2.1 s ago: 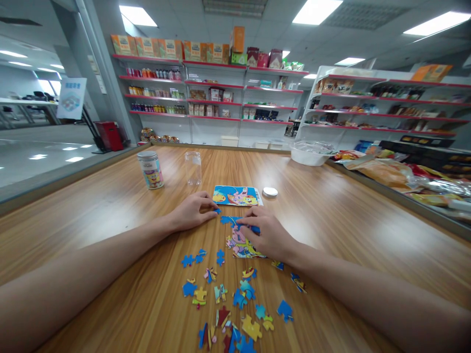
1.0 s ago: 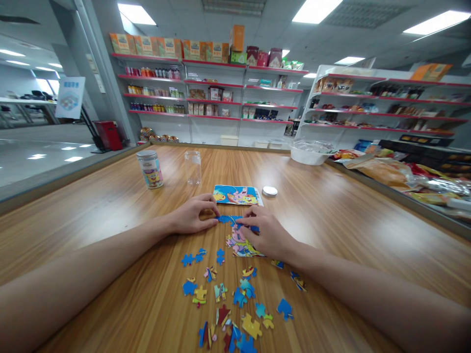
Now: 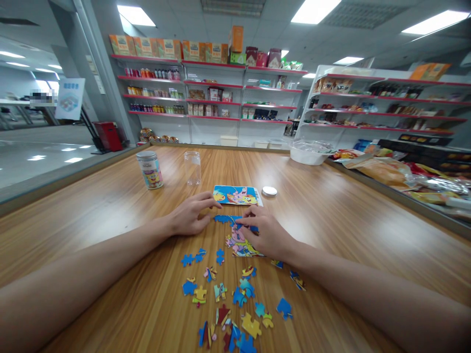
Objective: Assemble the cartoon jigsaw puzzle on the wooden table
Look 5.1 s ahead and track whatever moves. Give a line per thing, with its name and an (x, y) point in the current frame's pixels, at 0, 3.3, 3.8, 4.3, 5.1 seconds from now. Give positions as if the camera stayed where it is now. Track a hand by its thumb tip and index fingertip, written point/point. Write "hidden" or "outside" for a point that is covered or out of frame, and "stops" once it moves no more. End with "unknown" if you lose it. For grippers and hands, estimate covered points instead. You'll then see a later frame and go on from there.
blue puzzle piece: (199, 255) (204, 240) (209, 220) stops
left hand: (209, 216)/(222, 214) (203, 245)/(202, 238) (210, 225)/(206, 219) stops

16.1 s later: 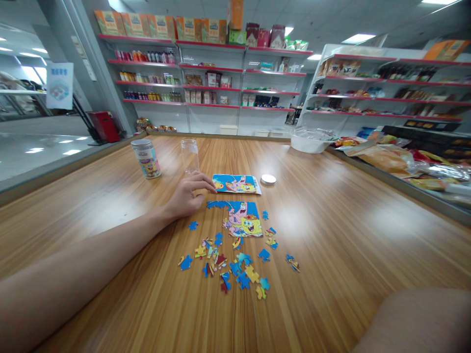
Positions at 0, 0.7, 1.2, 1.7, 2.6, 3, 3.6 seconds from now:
blue puzzle piece: (264, 256) (264, 256) (264, 256) (237, 232) (203, 202) (206, 201) (208, 200)
left hand: (201, 194)/(217, 195) (203, 195)/(219, 198) (254, 261)/(273, 259) (256, 260)/(260, 266) (207, 200)/(207, 199) (208, 206)/(208, 203) (208, 205)/(208, 208)

